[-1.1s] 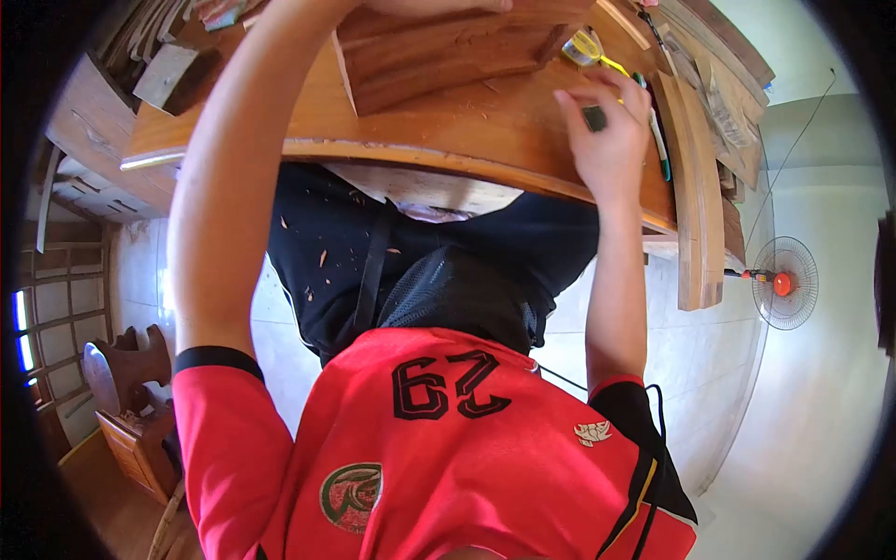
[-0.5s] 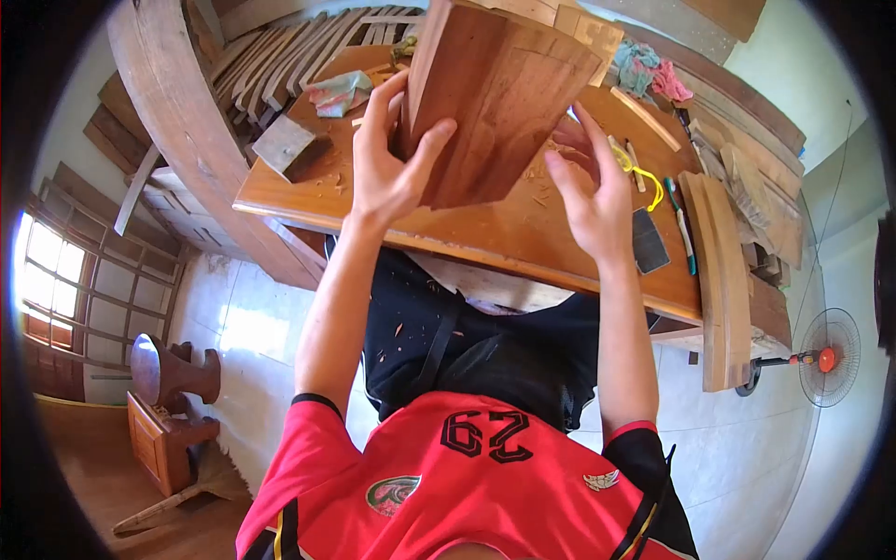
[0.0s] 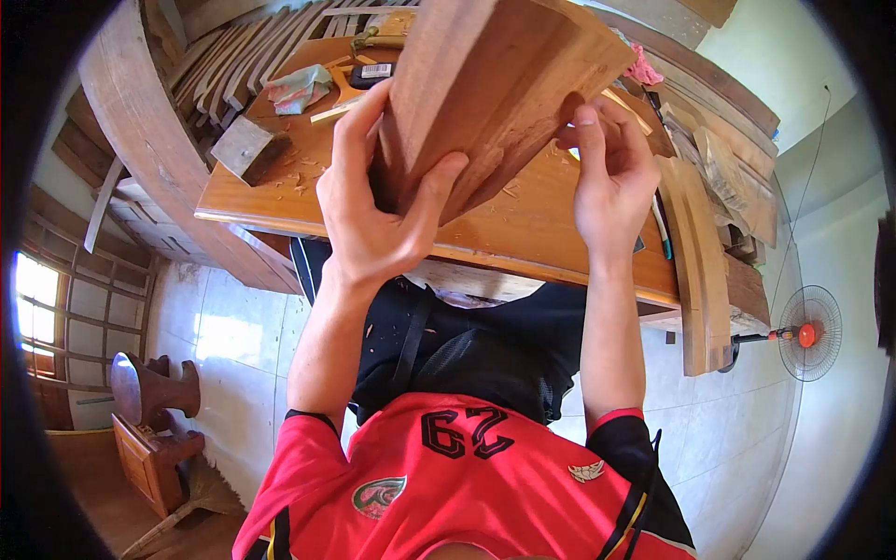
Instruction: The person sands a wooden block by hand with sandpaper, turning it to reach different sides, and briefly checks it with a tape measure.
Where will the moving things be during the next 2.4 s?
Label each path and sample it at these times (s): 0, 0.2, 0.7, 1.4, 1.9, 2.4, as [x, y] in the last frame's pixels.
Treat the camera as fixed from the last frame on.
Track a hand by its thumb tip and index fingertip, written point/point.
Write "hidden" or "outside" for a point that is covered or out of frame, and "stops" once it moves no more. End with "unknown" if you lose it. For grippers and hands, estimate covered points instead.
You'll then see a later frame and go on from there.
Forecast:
wooden block: [490, 98] [500, 103] [509, 115] [529, 126] [561, 135] [552, 170]
dark sandpaper piece: [638, 244] [631, 239] [620, 232] [612, 227] [628, 151] [596, 178]
left hand: [453, 155]/[390, 79] [464, 169]/[406, 86] [478, 143]/[428, 81] [520, 133]/[481, 78] [563, 121]/[540, 68] [576, 126]/[562, 68]
right hand: [575, 115]/[582, 103] [574, 115]/[585, 113] [574, 133]/[586, 122] [600, 241]/[613, 220] [623, 182]/[621, 152] [599, 200]/[592, 173]

